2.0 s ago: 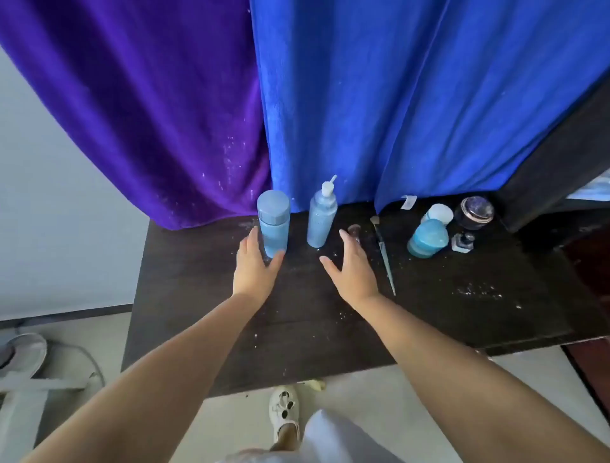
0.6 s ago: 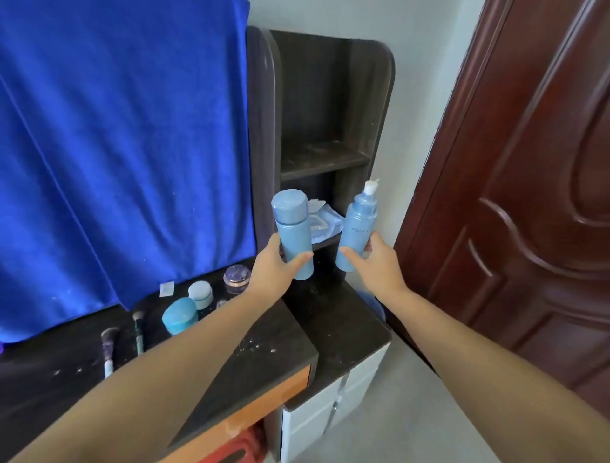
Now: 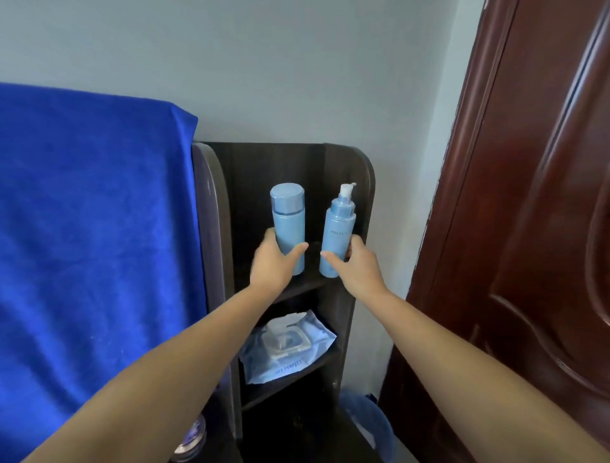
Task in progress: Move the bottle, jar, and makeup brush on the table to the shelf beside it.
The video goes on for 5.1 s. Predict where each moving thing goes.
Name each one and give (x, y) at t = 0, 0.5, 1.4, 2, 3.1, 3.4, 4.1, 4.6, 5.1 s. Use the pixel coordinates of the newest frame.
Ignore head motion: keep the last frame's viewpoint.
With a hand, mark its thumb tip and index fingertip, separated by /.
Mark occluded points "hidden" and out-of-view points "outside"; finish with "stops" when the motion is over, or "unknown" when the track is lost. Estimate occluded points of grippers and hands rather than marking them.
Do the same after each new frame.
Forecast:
light blue pump bottle: (337, 234) (321, 222) (314, 215) stops
teal jar: hidden hidden hidden outside (293, 310) (302, 250) (303, 253) hidden hidden
small glass bottle with black cap: outside outside outside outside (329, 278) (328, 249) (326, 252) hidden hidden
left hand: (306, 242)/(285, 229) (301, 239)/(283, 228) (299, 259)/(282, 241) outside (306, 332)/(285, 285) (320, 262)/(294, 232) (311, 270)/(289, 242) outside outside
right hand: (321, 250)/(337, 238) (310, 240)/(323, 228) (315, 262)/(319, 245) outside (321, 286)/(325, 272) (322, 255)/(329, 246) (332, 261)/(328, 250) outside outside

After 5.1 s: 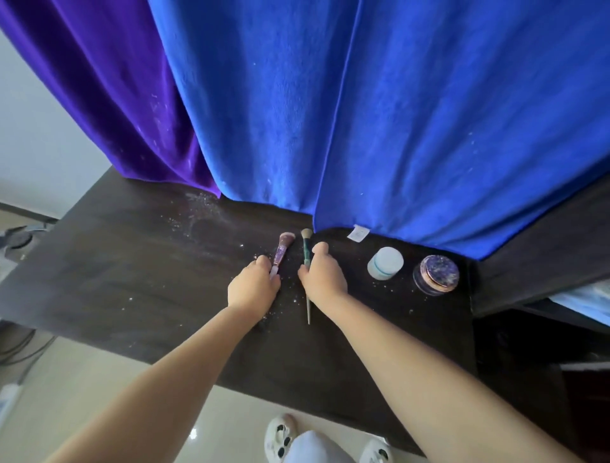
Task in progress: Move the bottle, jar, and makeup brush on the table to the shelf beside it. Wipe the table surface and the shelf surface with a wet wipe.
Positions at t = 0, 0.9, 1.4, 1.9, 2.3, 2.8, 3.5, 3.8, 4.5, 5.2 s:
purple and white makeup brush: (276, 263) outside outside outside stops
thin green makeup brush: (307, 272) outside outside outside stops
small white jar: (385, 263) (385, 263) (385, 263) (385, 263) (388, 264) (430, 273) outside outside outside outside
purple jar with rose-gold lid: (436, 275) (436, 275) (436, 275) (436, 275) (431, 273) (487, 303) outside outside outside outside
left hand: (274, 266)/(266, 268) outside outside (551, 237)/(540, 224) (398, 277)/(379, 240) (442, 291)/(435, 253) outside outside outside (585, 267)/(563, 263)
right hand: (304, 262)/(316, 253) outside outside outside (420, 284)/(448, 255) (474, 313)/(505, 272) outside outside outside outside/(602, 280)

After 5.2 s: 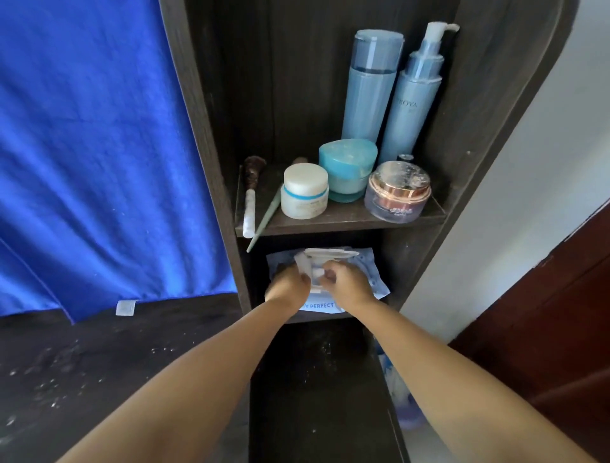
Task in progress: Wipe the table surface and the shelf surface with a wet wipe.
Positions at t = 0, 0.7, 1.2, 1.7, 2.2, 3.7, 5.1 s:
white wet wipe: (311, 271) (298, 330) (141, 428) (125, 455) (152, 424) (163, 456) (215, 331)
left hand: (299, 271)/(297, 272) (290, 309)/(297, 313) (129, 410)/(134, 423) (119, 396)/(102, 429) (143, 443)/(156, 437) (52, 443)/(70, 422) (55, 442)/(69, 420)
right hand: (321, 276)/(321, 275) (313, 296)/(298, 298) (168, 394)/(169, 385) (180, 403)/(167, 417) (196, 392)/(189, 401) outside/(174, 450) (194, 341)/(217, 318)

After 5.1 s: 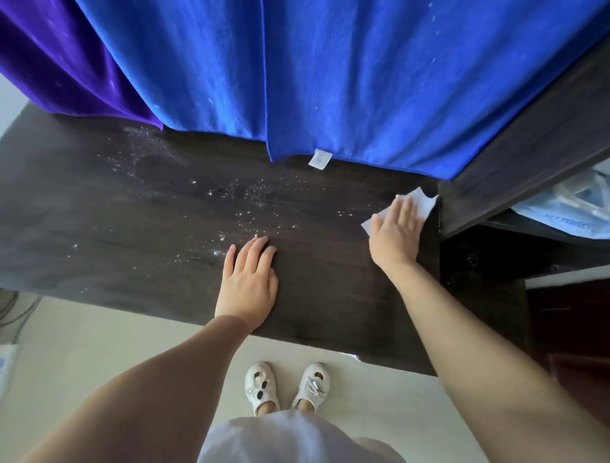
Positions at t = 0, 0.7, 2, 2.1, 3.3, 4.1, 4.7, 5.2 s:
white wet wipe: (400, 212) (323, 190) (334, 263) (384, 249) (294, 243) (346, 196) (360, 192) (253, 163)
left hand: (269, 269)/(267, 252) (269, 269)/(268, 252) (248, 272)/(252, 254) (204, 265)/(212, 244) (100, 251)/(111, 240) (104, 250)/(110, 240) stops
right hand: (377, 216)/(400, 198) (305, 201)/(321, 174) (326, 288)/(322, 254) (363, 269)/(376, 238) (261, 266)/(290, 244) (308, 201)/(341, 192) (316, 193)/(353, 185) (230, 192)/(249, 164)

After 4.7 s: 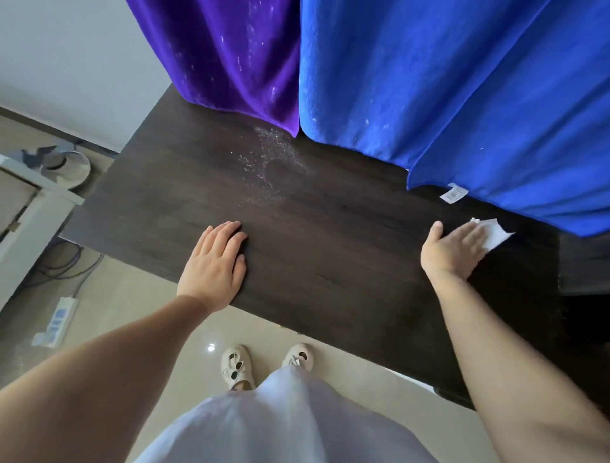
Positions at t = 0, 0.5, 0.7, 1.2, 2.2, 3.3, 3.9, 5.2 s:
white wet wipe: (489, 235) (383, 186) (418, 221) (360, 267) (123, 188) (351, 194) (327, 165) (131, 154)
left hand: (241, 253)/(237, 238) (240, 253)/(238, 236) (239, 253)/(239, 238) (113, 216)/(121, 200) (53, 165)/(96, 173) (120, 177)/(116, 174) (120, 175)/(116, 171) (56, 169)/(95, 173)
right hand: (439, 227)/(476, 225) (355, 211)/(374, 185) (371, 224)/(405, 215) (321, 264)/(358, 258) (74, 220)/(121, 196) (314, 197)/(347, 194) (294, 179)/(324, 168) (117, 197)/(130, 163)

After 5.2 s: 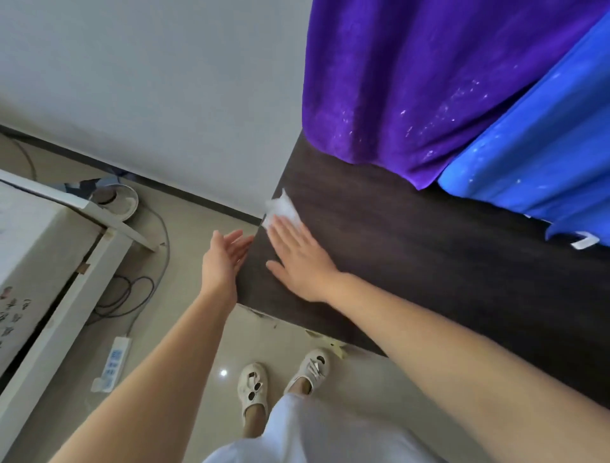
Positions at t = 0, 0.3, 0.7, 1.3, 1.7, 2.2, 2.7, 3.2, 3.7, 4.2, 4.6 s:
white wet wipe: (281, 213) (317, 243) (278, 279) (481, 397) outside outside outside outside outside outside outside
left hand: (219, 233)/(244, 232) (234, 241)/(264, 244) (242, 246)/(265, 248) (352, 295)/(356, 268) (570, 439)/(576, 409) outside outside outside outside outside outside/(603, 389)
right hand: (271, 256)/(276, 221) (311, 288)/(309, 252) (272, 330)/(269, 295) (520, 391)/(503, 366) outside outside outside outside outside outside outside

